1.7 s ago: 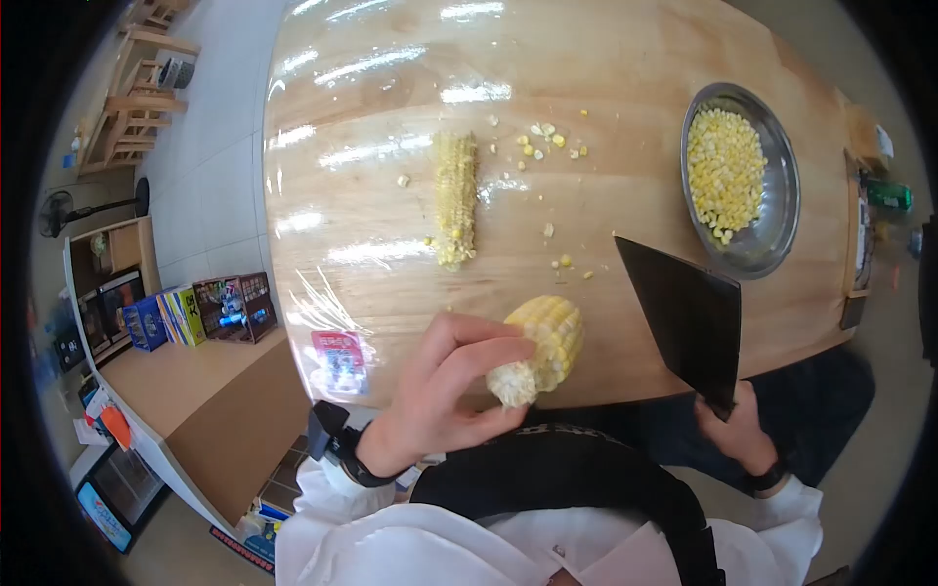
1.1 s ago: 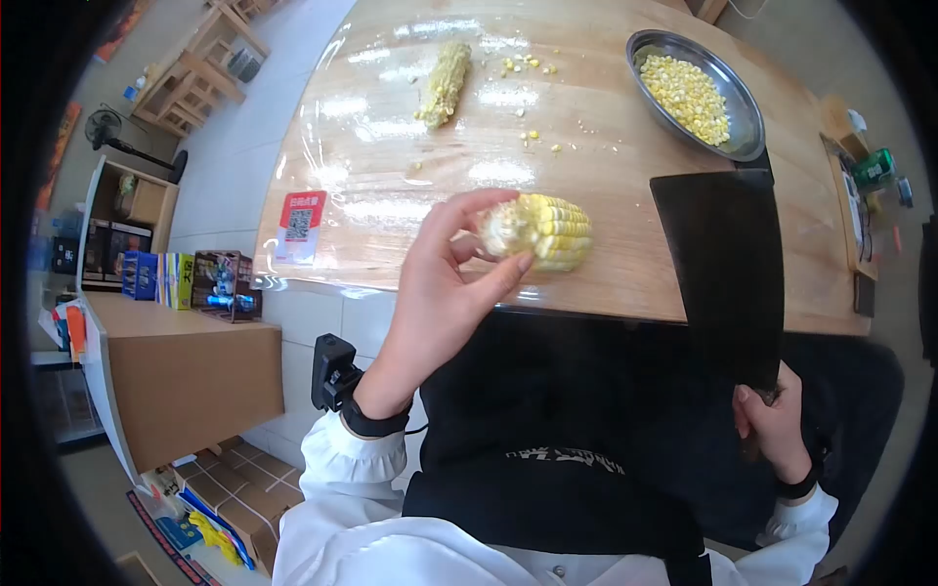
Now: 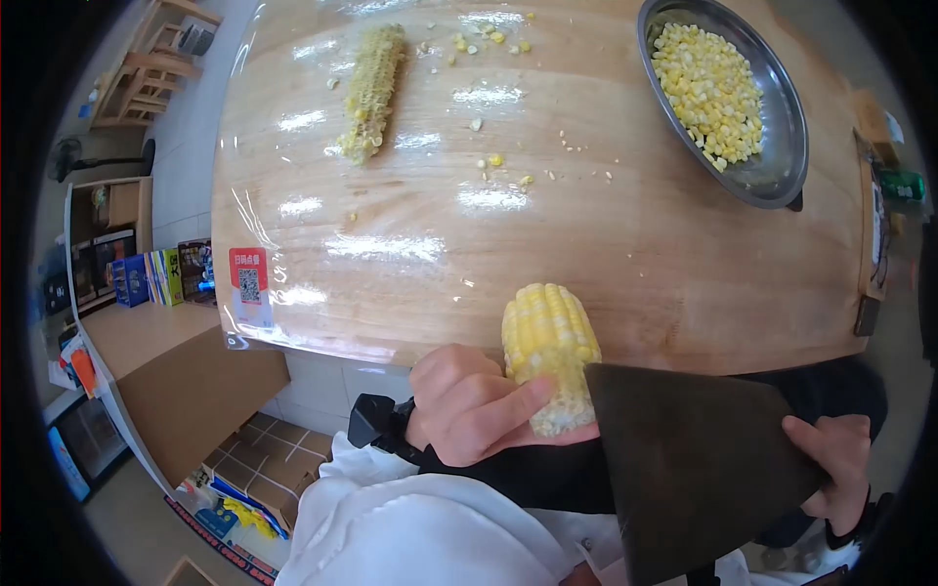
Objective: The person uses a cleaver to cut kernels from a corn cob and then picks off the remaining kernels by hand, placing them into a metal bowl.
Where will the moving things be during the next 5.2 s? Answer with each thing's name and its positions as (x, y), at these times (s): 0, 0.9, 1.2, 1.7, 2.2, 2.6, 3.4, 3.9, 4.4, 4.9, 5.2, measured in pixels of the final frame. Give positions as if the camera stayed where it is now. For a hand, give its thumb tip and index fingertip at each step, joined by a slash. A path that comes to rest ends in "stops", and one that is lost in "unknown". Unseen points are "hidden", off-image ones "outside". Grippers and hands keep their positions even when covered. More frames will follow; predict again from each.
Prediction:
partly shelled corn cob: (551, 352) (534, 345) (539, 346) (555, 317) (540, 326) (543, 324) (548, 306) (543, 292) (541, 288) (542, 280) (536, 275)
cleaver with wooden handle: (696, 461) (650, 507) (652, 501) (669, 467) (653, 470) (638, 464) (632, 448) (633, 432) (635, 421) (637, 430) (635, 399)
left hand: (583, 414)/(548, 377) (528, 401)/(516, 393) (540, 394)/(525, 394) (557, 362)/(581, 301) (561, 406)/(525, 241) (575, 384)/(525, 244) (580, 369)/(527, 229) (575, 353)/(522, 212) (562, 352)/(527, 210) (573, 325)/(529, 204) (578, 342)/(514, 200)
right hand: (790, 483)/(792, 425) (749, 545)/(771, 478) (747, 548)/(767, 477) (758, 530)/(765, 466) (730, 503)/(742, 451) (721, 500)/(732, 440) (717, 486)/(734, 415) (725, 470)/(734, 398) (719, 450)/(727, 378) (717, 449)/(731, 374) (731, 421)/(738, 351)

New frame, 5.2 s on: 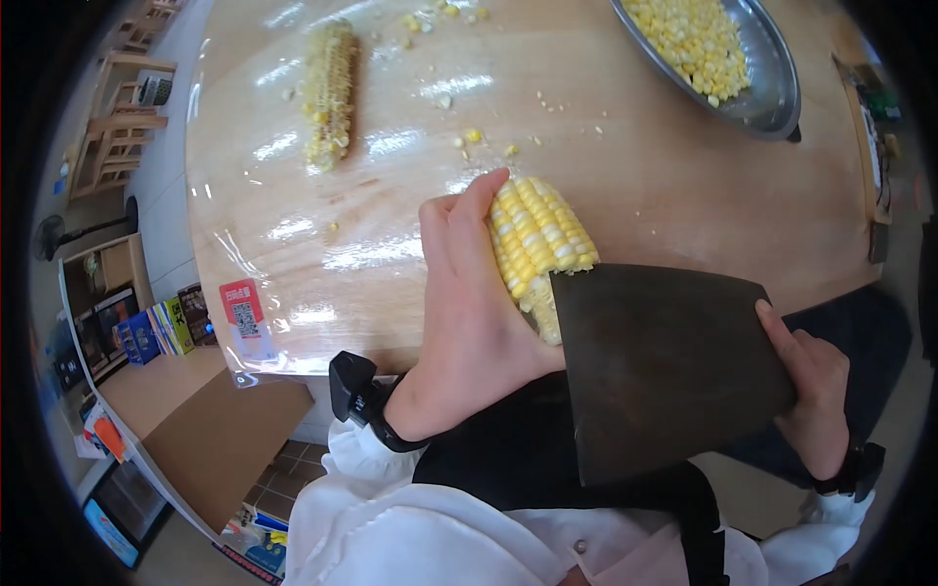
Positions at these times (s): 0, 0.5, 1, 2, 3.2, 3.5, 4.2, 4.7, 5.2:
partly shelled corn cob: (539, 252) (535, 250) (516, 246) (419, 161) (449, 168) (517, 142) (504, 156) (518, 175) (512, 158)
cleaver with wooden handle: (667, 366) (668, 349) (707, 297) (747, 197) stops
left hand: (597, 317)/(499, 173) (589, 312)/(489, 173) (559, 323)/(479, 158) (469, 281)/(397, 72) (521, 287)/(405, 56) (574, 256)/(465, 21) (547, 249)/(463, 59) (559, 262)/(489, 72) (534, 217)/(493, 77)
right hand: (768, 373)/(767, 299) (773, 364)/(770, 297) (789, 330)/(777, 264) (642, 185)/(626, 146) (740, 45)/(748, 29) (735, 32)/(728, 13) (565, 216)/(537, 154) (565, 224)/(560, 185) (565, 199)/(579, 177)

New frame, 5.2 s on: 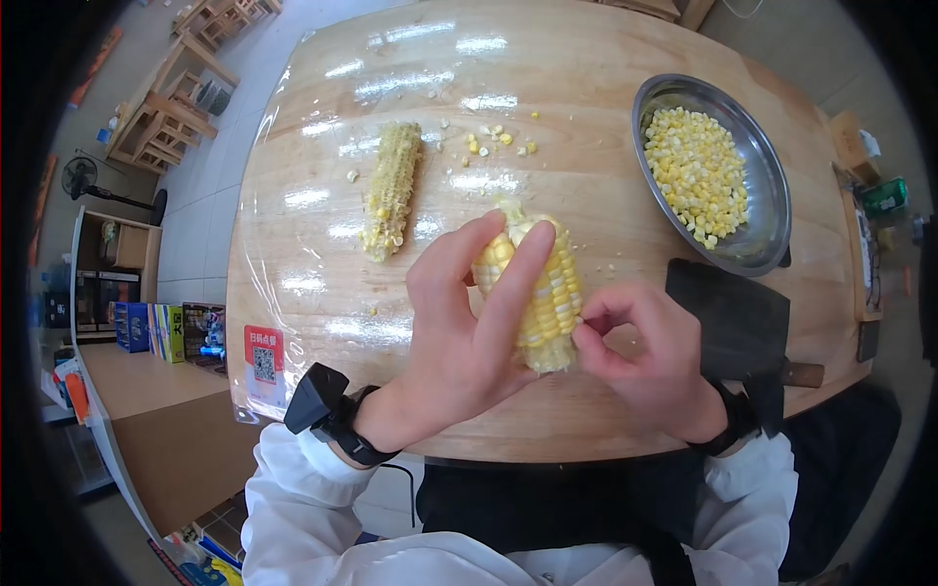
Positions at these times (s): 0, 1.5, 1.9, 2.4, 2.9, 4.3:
partly shelled corn cob: (542, 293) (532, 266) (523, 273) (533, 290) (536, 277) (549, 291)
left hand: (550, 338)/(543, 233) (528, 275)/(498, 202) (534, 318)/(484, 193) (540, 356)/(513, 251) (526, 295)/(500, 199) (548, 308)/(518, 215)
right hand: (577, 328)/(590, 314) (571, 302)/(580, 292) (585, 307)/(592, 288) (598, 288)/(579, 290) (594, 309)/(606, 297) (585, 322)/(578, 289)

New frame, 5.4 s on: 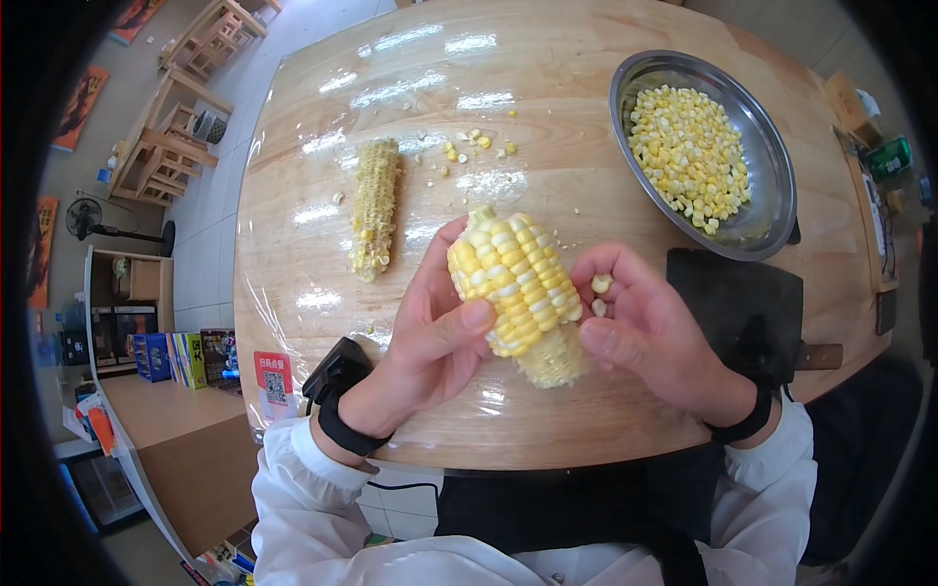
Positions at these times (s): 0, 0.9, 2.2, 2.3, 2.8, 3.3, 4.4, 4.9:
partly shelled corn cob: (516, 296) (516, 294) (483, 260) (492, 270) (487, 320) (464, 290) (391, 272) (388, 278)
cleaver with wooden handle: (736, 309) (736, 309) (736, 309) (736, 309) (736, 309) (732, 311) (791, 188) (621, 429)
left hand: (483, 307)/(491, 219) (497, 309)/(488, 218) (427, 242)/(486, 209) (433, 243)/(496, 214) (459, 315)/(522, 229) (390, 230)/(495, 219) (314, 251)/(422, 181) (275, 221)/(401, 188)
right hand: (571, 333)/(575, 286) (574, 342)/(571, 279) (619, 283)/(613, 263) (702, 217)/(691, 195) (732, 160)/(730, 154) (775, 371)/(790, 337) (748, 373)/(747, 369) (707, 449)/(720, 406)

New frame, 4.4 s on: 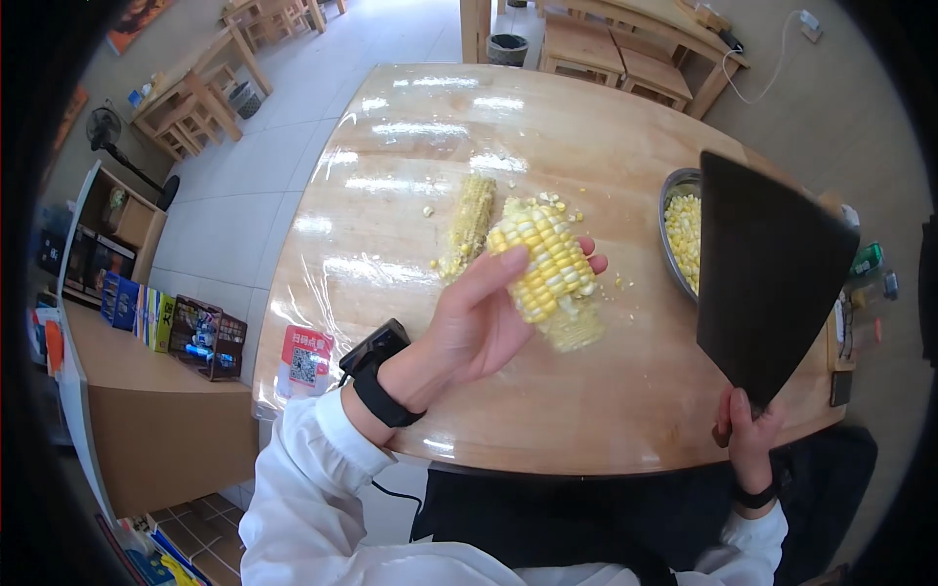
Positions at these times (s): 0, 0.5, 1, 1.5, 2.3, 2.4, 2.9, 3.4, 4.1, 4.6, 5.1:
partly shelled corn cob: (547, 274) (532, 279) (550, 286) (544, 308) (518, 317) (518, 319) (520, 321) (519, 319) (525, 324) (527, 319) (518, 310)
cleaver with wooden handle: (767, 275) (637, 431) (647, 404) (641, 422) (614, 459) (611, 460) (599, 453) (597, 444) (599, 443) (599, 434) (596, 424)
left hand: (517, 240)/(568, 222) (443, 206)/(556, 222) (471, 214)/(565, 225) (495, 224)/(574, 262) (490, 235)/(541, 233) (492, 239)/(538, 232) (495, 243)/(525, 255) (486, 248)/(517, 257) (504, 252)/(533, 265) (498, 253)/(528, 264) (482, 257)/(510, 261)
right hand: (730, 394)/(729, 392) (700, 451)/(717, 404) (717, 439)/(726, 390) (713, 446)/(724, 402) (685, 474)/(698, 430) (680, 474)/(692, 430) (670, 472)/(676, 425) (666, 463)/(676, 409) (669, 452)/(675, 401) (667, 447)/(675, 396) (666, 438)/(673, 388)

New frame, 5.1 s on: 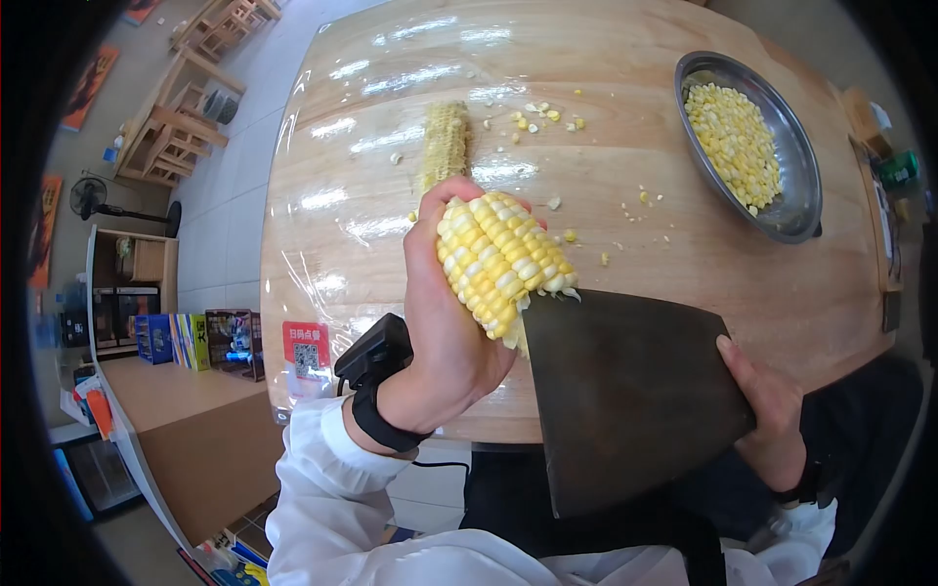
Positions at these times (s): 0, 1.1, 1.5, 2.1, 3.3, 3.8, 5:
partly shelled corn cob: (503, 264) (507, 262) (518, 257) (520, 258) (524, 271) (432, 229) (448, 223)
cleaver with wooden handle: (633, 393) (628, 389) (633, 377) (632, 378) (679, 371) (619, 345) (619, 345)
single pale corn kernel: hidden hidden hidden hidden (749, 292) (749, 292) (718, 123)
left hand: (440, 203)/(479, 200) (429, 199)/(475, 189) (464, 191)/(505, 192) (463, 190)/(501, 195) (468, 183)/(518, 185) (392, 169)/(443, 139) (393, 165)/(436, 116)
right hand: (720, 395)/(727, 336) (715, 392)/(723, 333) (726, 382)/(731, 327) (731, 371)/(731, 317) (755, 401)/(762, 344) (736, 363)/(744, 323) (729, 134)/(729, 122)

